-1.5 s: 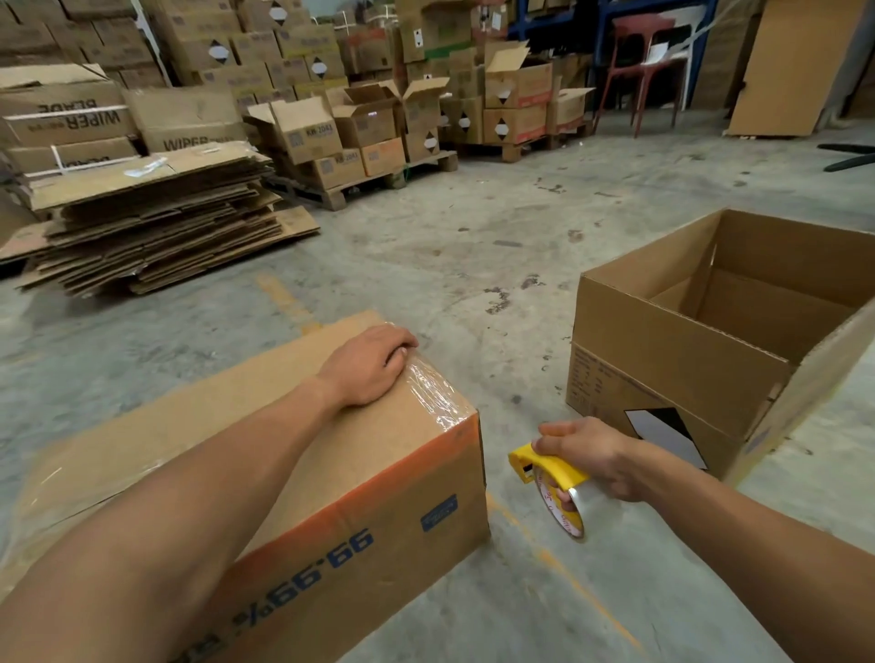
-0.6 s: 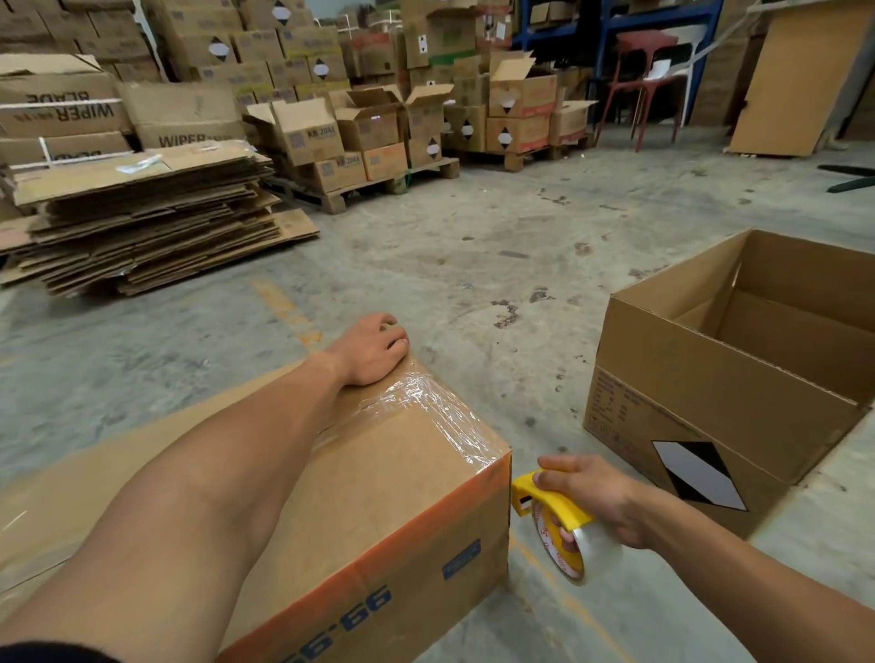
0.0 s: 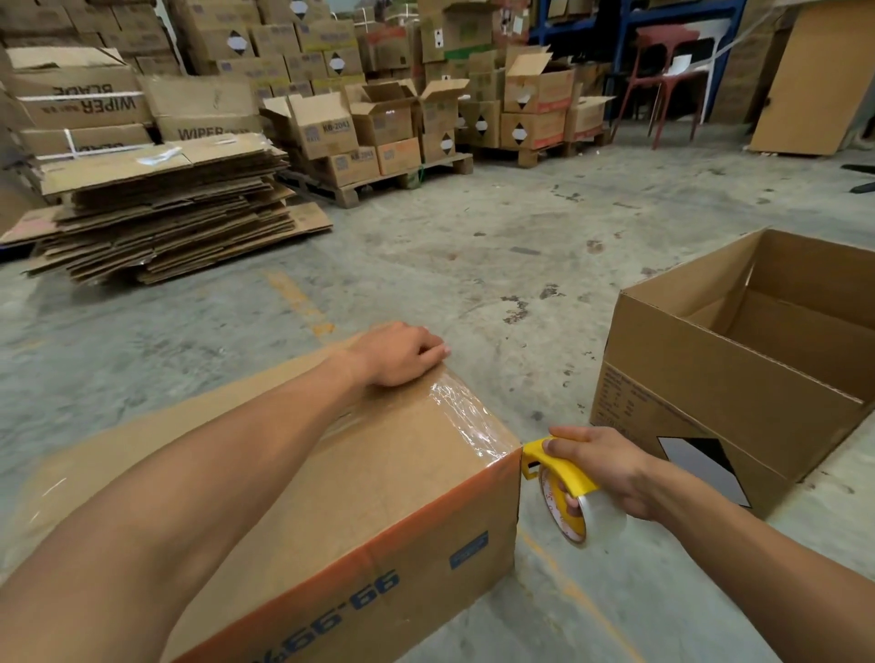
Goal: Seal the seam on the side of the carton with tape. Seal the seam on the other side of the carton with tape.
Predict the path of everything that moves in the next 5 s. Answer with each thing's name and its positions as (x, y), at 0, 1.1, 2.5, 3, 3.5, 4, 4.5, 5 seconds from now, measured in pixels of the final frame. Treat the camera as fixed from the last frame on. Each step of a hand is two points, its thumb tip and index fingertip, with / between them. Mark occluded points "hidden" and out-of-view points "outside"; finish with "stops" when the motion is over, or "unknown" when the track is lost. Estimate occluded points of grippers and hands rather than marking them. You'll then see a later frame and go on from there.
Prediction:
closed cardboard carton with orange stripe: (314, 513) (372, 515) (407, 472) stops
yellow tape cutter with clear tape roll: (561, 487) (392, 347) (581, 399) (562, 418) (442, 490) (253, 517) (228, 511) (231, 510)
left hand: (445, 350)/(434, 363) (449, 476)/(466, 426) (483, 393)/(504, 407) (449, 407)/(450, 421) (235, 424)/(243, 426) (200, 411)/(195, 417) (194, 421)/(196, 426) (190, 420)/(186, 426)
right hand: (544, 446)/(547, 429) (366, 326)/(363, 270) (558, 327)/(547, 362) (557, 356)/(487, 347) (399, 434)/(362, 411) (195, 477)/(213, 434) (161, 472)/(186, 430) (165, 472)/(189, 436)

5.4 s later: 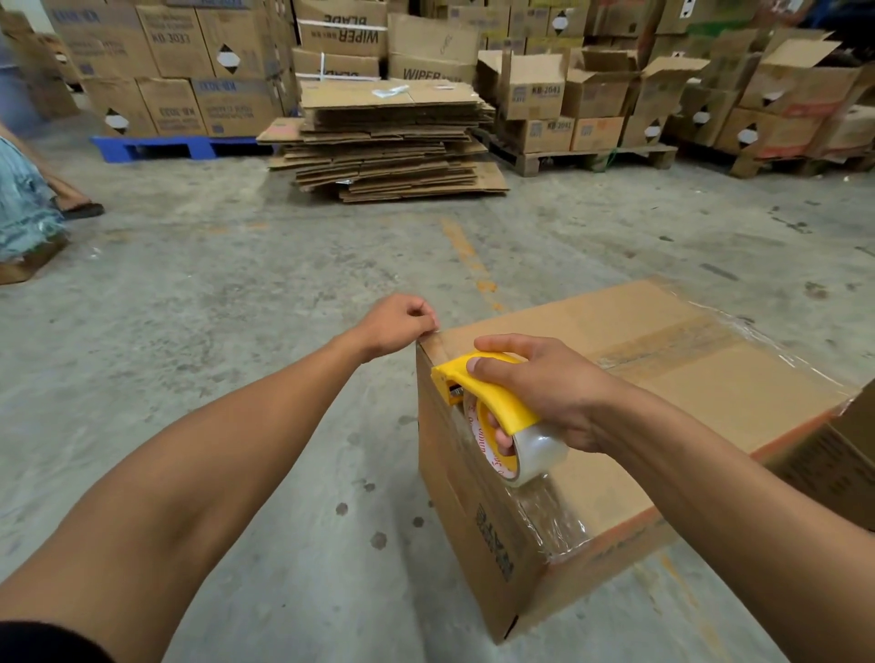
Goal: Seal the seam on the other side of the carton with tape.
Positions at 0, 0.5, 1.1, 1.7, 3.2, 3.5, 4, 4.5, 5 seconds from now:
yellow tape cutter with clear tape roll: (498, 416) (501, 414) (504, 422) (505, 425) (599, 569) (598, 571) outside outside outside
left hand: (431, 325)/(434, 331) (445, 321)/(444, 324) (434, 343)/(440, 334) (482, 364)/(493, 340) (534, 411)/(560, 385) (557, 440)/(584, 412) (565, 441)/(587, 407) (641, 539)/(649, 465) (613, 559)/(655, 498)
right hand: (469, 366)/(472, 344) (470, 364)/(470, 340) (473, 369)/(478, 350) (474, 368)/(468, 371) (580, 505)/(565, 458) (591, 519)/(568, 468) (650, 602)/(626, 600) outside outside

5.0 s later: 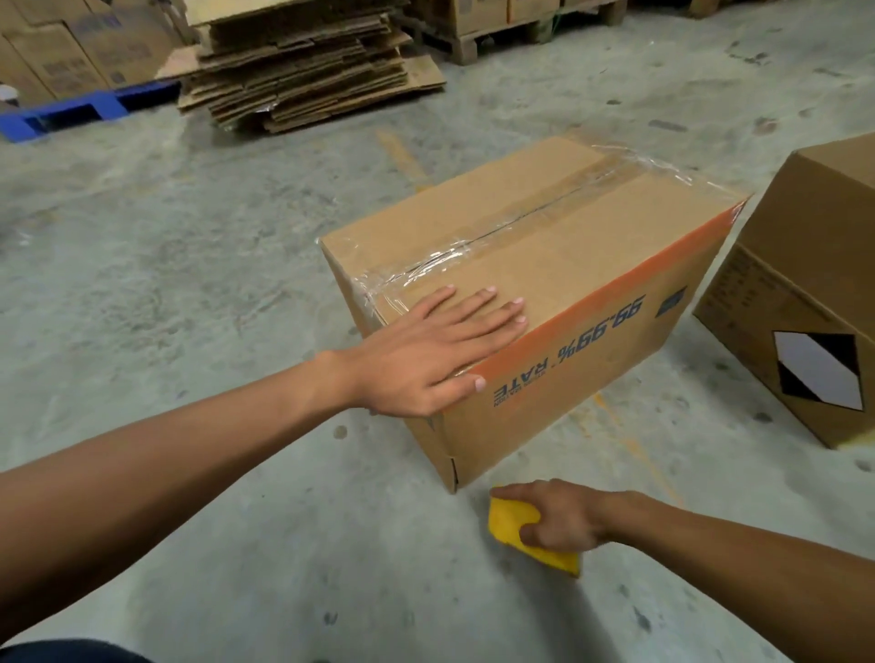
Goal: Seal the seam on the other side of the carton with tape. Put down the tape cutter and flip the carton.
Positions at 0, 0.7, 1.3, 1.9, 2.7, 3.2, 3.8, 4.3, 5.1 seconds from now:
closed cardboard carton with orange stripe: (526, 287) (526, 287) (534, 300) (473, 303) (398, 350) (396, 324) (378, 287) stops
yellow tape cutter with clear tape roll: (533, 536) (536, 502) stops
left hand: (485, 375)/(520, 318) (443, 332)/(387, 278) (382, 271)/(332, 256) (303, 261)/(295, 271) (216, 245)/(198, 264) (192, 210)/(172, 235) (207, 315)/(176, 312) (226, 307)/(204, 324) (240, 292)/(210, 275)
right hand: (517, 528)/(493, 485) (497, 458)/(501, 459) (535, 196)/(529, 179) (534, 186)/(560, 174) (471, 182)/(501, 188) (472, 129)/(491, 160) (497, 224)/(511, 192) (493, 221)/(513, 200) (486, 221)/(496, 191)

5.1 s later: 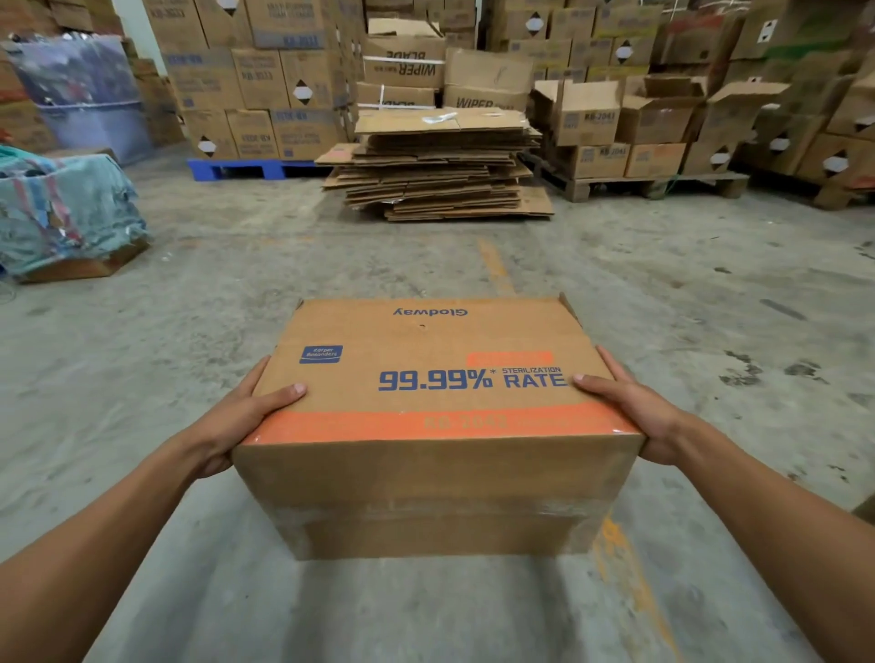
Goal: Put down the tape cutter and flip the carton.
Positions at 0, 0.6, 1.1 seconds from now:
closed cardboard carton with orange stripe: (437, 417) (422, 398) (407, 409)
left hand: (309, 385)/(290, 354) (267, 420)/(244, 352) (261, 487)/(215, 410)
right hand: (574, 381)/(590, 348) (579, 400)/(601, 345) (567, 443)/(599, 374)

